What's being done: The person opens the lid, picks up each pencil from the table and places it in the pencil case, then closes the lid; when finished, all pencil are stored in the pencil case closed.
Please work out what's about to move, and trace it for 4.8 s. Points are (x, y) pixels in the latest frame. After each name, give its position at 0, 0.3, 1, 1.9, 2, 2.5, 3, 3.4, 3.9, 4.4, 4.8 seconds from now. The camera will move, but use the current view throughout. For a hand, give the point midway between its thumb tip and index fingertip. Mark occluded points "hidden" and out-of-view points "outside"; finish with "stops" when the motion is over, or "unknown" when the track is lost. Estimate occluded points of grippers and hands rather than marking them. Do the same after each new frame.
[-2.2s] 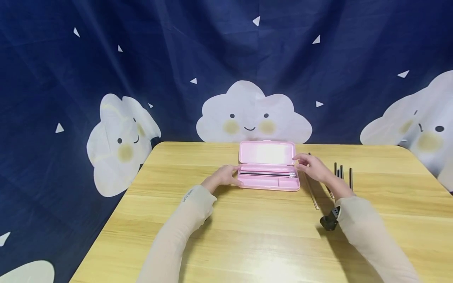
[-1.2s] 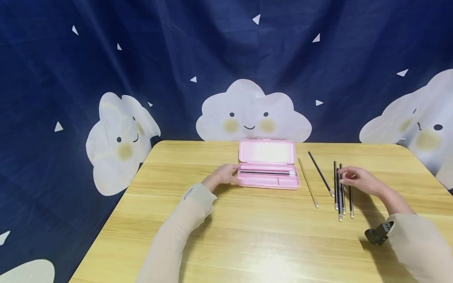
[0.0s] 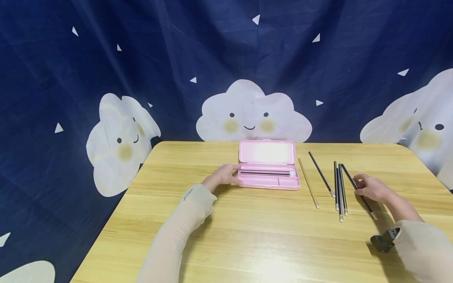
dark patterned pencil: (357, 187) (359, 186) (315, 164) (270, 167) stops

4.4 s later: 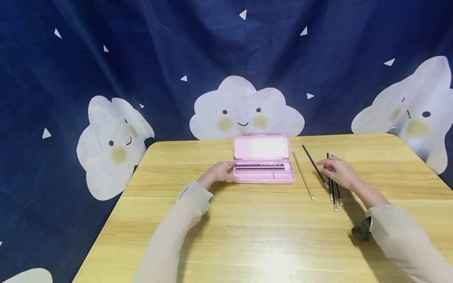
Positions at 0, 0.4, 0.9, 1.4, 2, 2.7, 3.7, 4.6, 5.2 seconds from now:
dark blue pencil: (337, 181) (337, 181) (337, 180) (341, 180) (343, 173) (308, 159) (260, 164) stops
right hand: (319, 167) (331, 172) (336, 177) (339, 179) (342, 172) (314, 162) (272, 166) (265, 168) (279, 162)

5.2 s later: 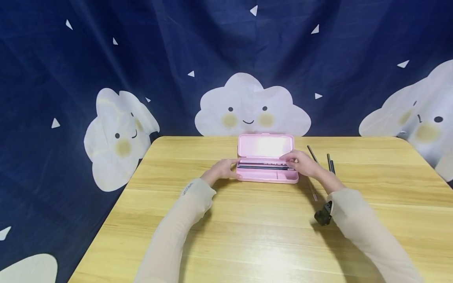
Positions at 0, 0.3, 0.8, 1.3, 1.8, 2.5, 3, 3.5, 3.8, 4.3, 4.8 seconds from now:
dark blue pencil: (336, 186) (336, 186) (336, 186) (336, 186) (338, 187) (348, 183) (329, 162) (285, 161) (265, 163) stops
right hand: (284, 161) (300, 161) (322, 166) (337, 177) (337, 179) (345, 176) (324, 160) (288, 163) (272, 164) (263, 166) (270, 165)

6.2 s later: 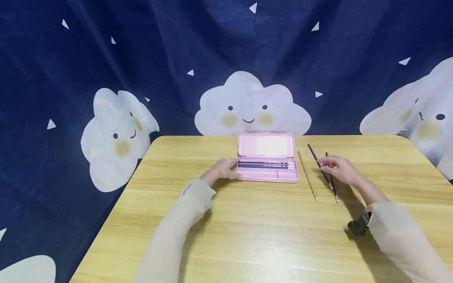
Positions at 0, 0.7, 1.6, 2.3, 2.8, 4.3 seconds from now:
black pencil: (332, 178) (332, 177) hidden (284, 160) (266, 161) (266, 162)
right hand: (320, 164) (330, 171) unknown

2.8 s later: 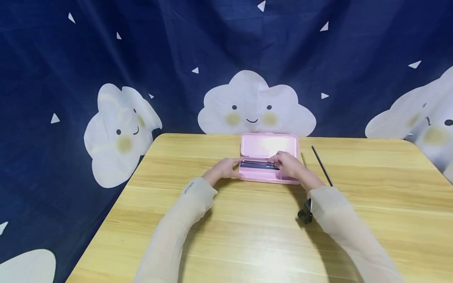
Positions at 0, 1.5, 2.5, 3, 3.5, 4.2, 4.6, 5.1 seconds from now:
black pencil: (323, 168) (323, 168) (325, 170) (325, 167) (313, 150) (271, 160) (269, 161) (269, 163)
right hand: (272, 163) (294, 158) (323, 167) (326, 167) (318, 155) (280, 162) (274, 163) (273, 163)

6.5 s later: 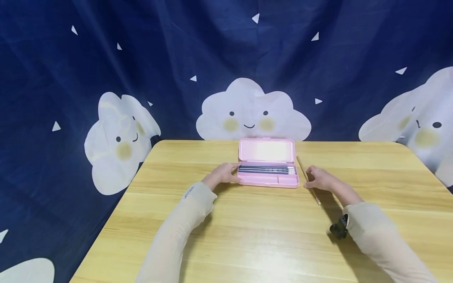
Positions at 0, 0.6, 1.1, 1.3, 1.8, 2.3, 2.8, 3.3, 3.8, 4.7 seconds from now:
yellow wooden pencil: (309, 181) (311, 159) (267, 161) (266, 164) stops
right hand: (306, 180) (311, 159) (279, 166) (272, 165) (268, 166) (272, 165) (274, 166) (293, 155) (293, 153) (298, 159)

